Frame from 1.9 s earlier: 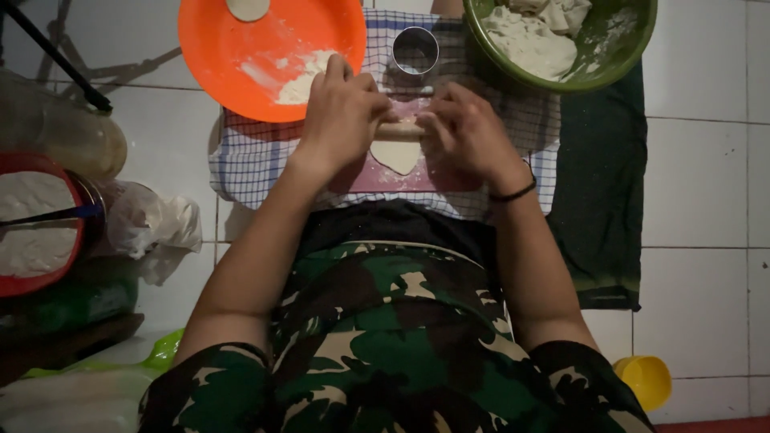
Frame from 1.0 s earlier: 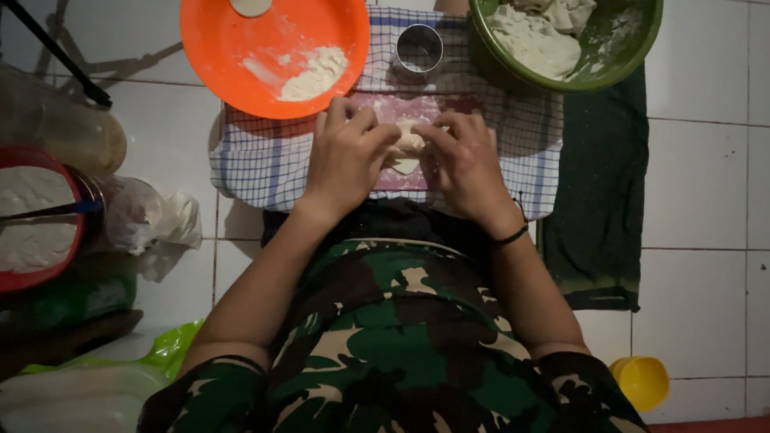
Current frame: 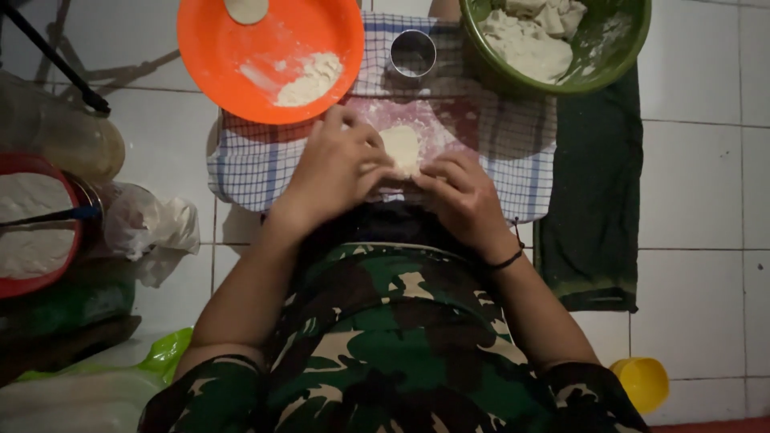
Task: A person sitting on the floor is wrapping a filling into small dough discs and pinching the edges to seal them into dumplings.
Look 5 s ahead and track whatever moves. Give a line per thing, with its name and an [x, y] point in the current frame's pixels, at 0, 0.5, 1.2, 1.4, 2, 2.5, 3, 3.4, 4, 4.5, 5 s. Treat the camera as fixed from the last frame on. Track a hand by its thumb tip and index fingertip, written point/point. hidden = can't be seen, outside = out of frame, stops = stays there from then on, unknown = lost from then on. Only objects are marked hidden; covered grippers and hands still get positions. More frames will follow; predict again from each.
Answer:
wooden rolling pin: [403, 176] [432, 127] [472, 106] [473, 106] [433, 127] [404, 137] [402, 120] [408, 139] [412, 153] [411, 159] [493, 114]
flat dough disc: [401, 147] [401, 147] [409, 163] [430, 156] [400, 149] stops
left hand: [389, 173]/[380, 170] [355, 106]/[362, 95] [409, 147]/[405, 138] [428, 136]/[419, 135] [385, 121]/[379, 112] [388, 133]/[379, 131] [385, 103]/[377, 104] [396, 139]/[386, 143] [400, 163]/[388, 163] [373, 105]/[376, 91] [413, 97]/[398, 76]
right hand: [423, 183]/[416, 183] [455, 158]/[458, 151] [478, 139]/[484, 129] [482, 136]/[488, 128] [463, 150]/[457, 137] [424, 139]/[419, 133] [425, 122]/[422, 112] [425, 152]/[423, 145] [432, 151]/[431, 150] [440, 165]/[433, 153] [496, 144]/[510, 125]

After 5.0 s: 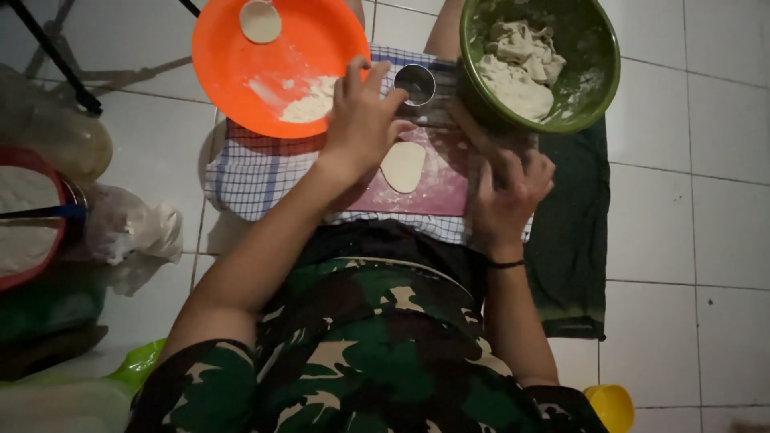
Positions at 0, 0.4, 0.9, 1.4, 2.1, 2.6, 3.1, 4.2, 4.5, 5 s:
wooden rolling pin: [481, 141] [496, 151] stops
metal ring cutter: [414, 87] [412, 138] [405, 154] [405, 154] [402, 156] [402, 156] [401, 155] [402, 161] [400, 157] [389, 88]
left hand: [409, 121]/[396, 102] [398, 159]/[395, 146] [399, 173]/[395, 132] [390, 145]/[390, 134] [395, 139]/[397, 140] [396, 136]/[396, 146] [395, 136]/[393, 142] [383, 136]/[383, 143] [370, 129]/[374, 145] [373, 130]/[374, 144]
right hand: [484, 168]/[496, 152] [415, 165]/[443, 124] [414, 177]/[423, 140] [432, 153]/[433, 128] [414, 143]/[418, 144] [412, 143]/[418, 145] [410, 138]/[418, 143] [410, 140]/[403, 133] [393, 185]/[387, 135] [377, 105]/[386, 58]

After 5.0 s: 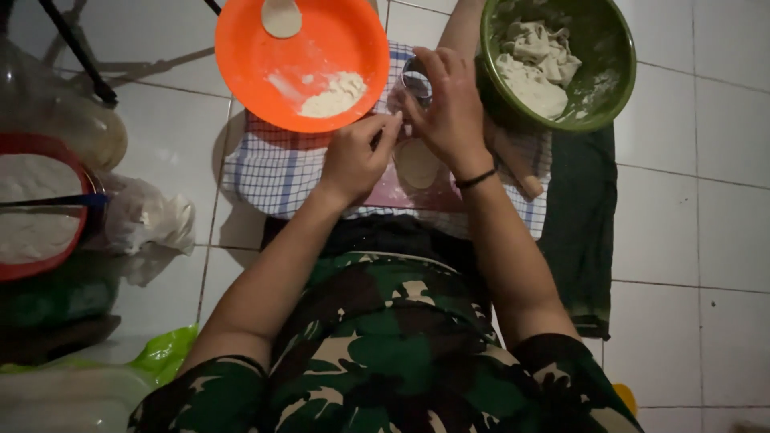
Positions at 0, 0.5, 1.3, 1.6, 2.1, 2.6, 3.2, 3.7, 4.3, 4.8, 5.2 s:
metal ring cutter: [416, 82] [429, 71] stops
dough trimmings: hidden [419, 184] [426, 149] [424, 152] [416, 152] [432, 147] [425, 149] [513, 88] hidden hidden hidden
left hand: [399, 123]/[399, 138] [402, 140]/[409, 131] [421, 156]/[422, 136] [418, 171]/[425, 153] [411, 153]/[415, 144] [426, 173]/[426, 142] [420, 159]/[419, 152] [422, 152]/[417, 149] [417, 140]/[414, 139] [415, 141]/[415, 136] [413, 152]/[410, 139]
right hand: [401, 100]/[413, 52] [434, 146]/[435, 136] [449, 156]/[444, 151] [443, 159]/[441, 155] [434, 157]/[434, 144] [444, 151]/[452, 143] [446, 147]/[443, 137] [517, 86]/[507, 89] [476, 120]/[474, 107] [413, 162]/[427, 147] [422, 152]/[430, 132]

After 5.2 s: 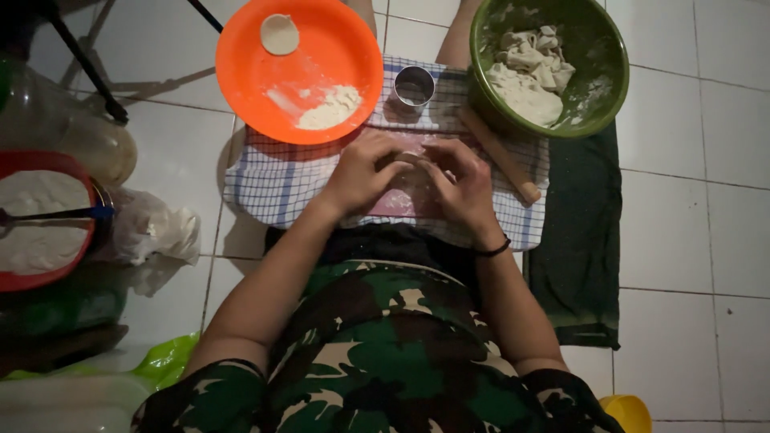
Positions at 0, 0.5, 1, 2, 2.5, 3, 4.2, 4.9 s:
flat dough disc: [410, 161] [333, 52] [310, 31] [289, 30] [267, 23] stops
left hand: [410, 166]/[407, 153] [322, 51]/[326, 42] [311, 24]/[305, 16] [306, 31]/[294, 18] [484, 8]/outside [475, 2]/outside outside outside
right hand: [419, 165]/[424, 145] [421, 168]/[422, 147] [419, 166]/[419, 152] [420, 160]/[419, 148] [489, 74]/[483, 58] [462, 58]/[474, 48] [475, 68]/[466, 57] [496, 37]/[496, 31]

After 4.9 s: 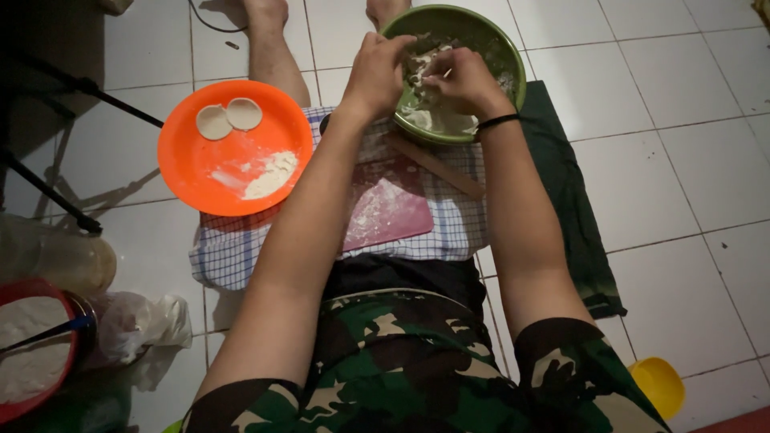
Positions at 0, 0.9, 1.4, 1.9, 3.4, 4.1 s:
left hand: [396, 63]/[412, 41] [418, 89]/[419, 71] [413, 72]/[415, 71] [417, 65]/[422, 63] [352, 266]/[353, 253] [335, 245]/[327, 223]
right hand: [430, 85]/[429, 80] [433, 53]/[429, 52] [431, 53]/[425, 39] [437, 50]/[433, 39] [309, 196]/[315, 191] [311, 192]/[306, 191]

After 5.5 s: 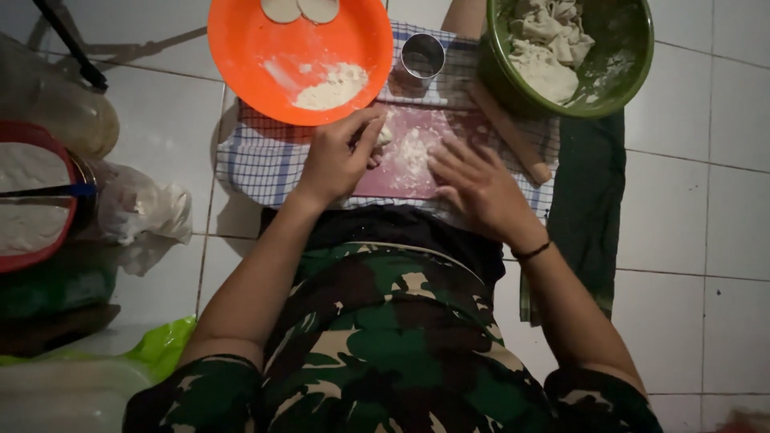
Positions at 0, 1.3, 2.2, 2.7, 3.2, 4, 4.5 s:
small lump of dough: [381, 135] [382, 140] [434, 133] [421, 146] [421, 145] [436, 134] [445, 128]
left hand: [380, 125]/[389, 116] [382, 125]/[390, 129] [401, 123]/[414, 93] [422, 156]/[437, 104] [424, 147]/[432, 99] [431, 161]/[439, 112] [399, 118]/[407, 86]
right hand: [436, 189]/[430, 163] [419, 167]/[410, 136] [437, 134]/[445, 126] [431, 151]/[422, 146] [428, 149]/[416, 145] [444, 145]/[433, 134] [428, 134]/[436, 125]

